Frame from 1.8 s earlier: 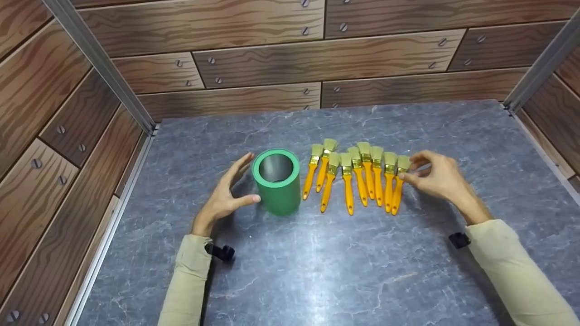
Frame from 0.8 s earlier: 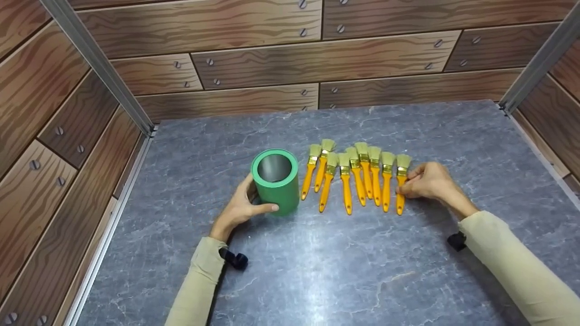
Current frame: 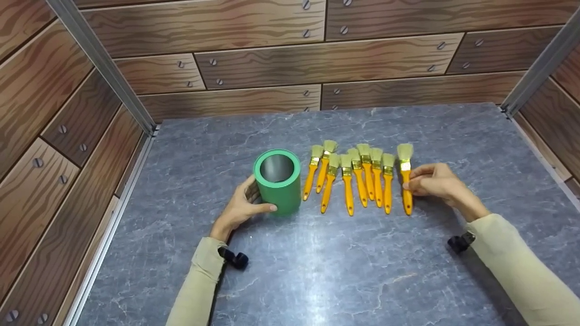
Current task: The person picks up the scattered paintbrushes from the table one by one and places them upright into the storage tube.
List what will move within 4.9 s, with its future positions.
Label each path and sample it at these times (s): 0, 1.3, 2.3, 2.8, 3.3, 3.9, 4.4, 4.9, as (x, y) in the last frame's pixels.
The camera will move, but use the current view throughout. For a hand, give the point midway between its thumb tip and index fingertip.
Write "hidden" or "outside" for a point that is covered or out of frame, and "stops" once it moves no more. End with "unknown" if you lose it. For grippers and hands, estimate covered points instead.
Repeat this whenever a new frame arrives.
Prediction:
orange-handled paintbrush: (406, 178) (362, 138) (312, 123) (287, 131) (277, 155) (276, 171) stops
right hand: (409, 187) (365, 154) (319, 140) (295, 147) (288, 153) (293, 153) (314, 154) (340, 156)

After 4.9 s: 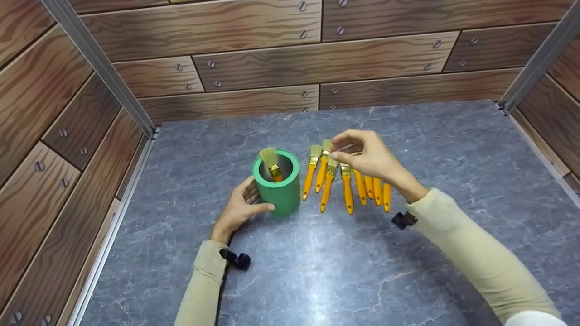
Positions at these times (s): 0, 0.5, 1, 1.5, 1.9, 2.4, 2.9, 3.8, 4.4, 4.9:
orange-handled paintbrush: (387, 186) (387, 186) (387, 186) (386, 182) (387, 181) (388, 180) (394, 170) (364, 142) (333, 131) (314, 126)
right hand: (338, 155) (363, 162) (382, 174) (390, 184) (393, 184) (393, 184) (397, 173) (369, 151) (341, 142) (322, 136)

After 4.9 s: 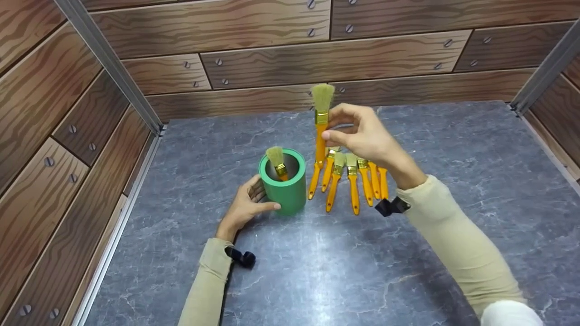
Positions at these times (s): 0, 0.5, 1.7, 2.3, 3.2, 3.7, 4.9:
orange-handled paintbrush: (322, 125) (300, 126) (283, 166) stops
right hand: (329, 135) (309, 136) (290, 161) (301, 158) (346, 160) (372, 165) (388, 176)

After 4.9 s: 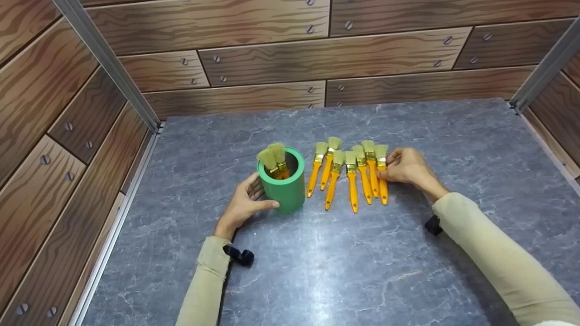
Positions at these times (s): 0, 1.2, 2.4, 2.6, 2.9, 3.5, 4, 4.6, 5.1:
orange-handled paintbrush: (382, 175) (378, 159) (333, 132) (325, 129) (313, 125) (295, 128) (284, 165) stops
right hand: (387, 174) (381, 162) (340, 141) (333, 138) (322, 135) (304, 135) (300, 145) (310, 145) (333, 151)

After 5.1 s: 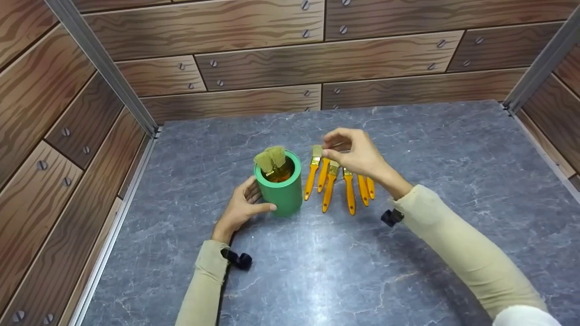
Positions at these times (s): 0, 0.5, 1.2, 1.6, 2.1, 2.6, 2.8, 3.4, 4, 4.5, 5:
orange-handled paintbrush: (370, 181) (370, 181) (370, 181) (368, 170) (371, 170) (372, 168) (373, 166) (366, 145) (341, 125) (315, 119) (290, 125)
right hand: (330, 154) (353, 162) (368, 171) (372, 173) (378, 173) (378, 174) (379, 170) (370, 151) (347, 137) (320, 132) (298, 138)

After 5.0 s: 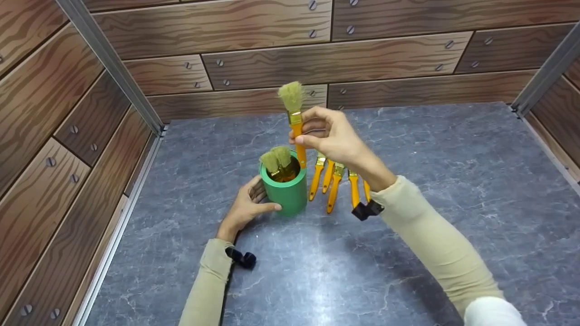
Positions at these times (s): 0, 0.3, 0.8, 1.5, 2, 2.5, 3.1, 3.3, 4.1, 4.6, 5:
orange-handled paintbrush: (296, 125) (284, 134) (274, 138) (274, 171) stops
orange-handled paintbrush: (366, 185) (366, 185) (366, 185) (366, 185) (366, 185) (366, 185) (366, 185) (366, 185) (371, 178) (371, 178) (374, 168)
right hand: (304, 138) (295, 145) (286, 149) (287, 152) (306, 150) (332, 153) (360, 168) (364, 174) (375, 182) (375, 182) (375, 175)

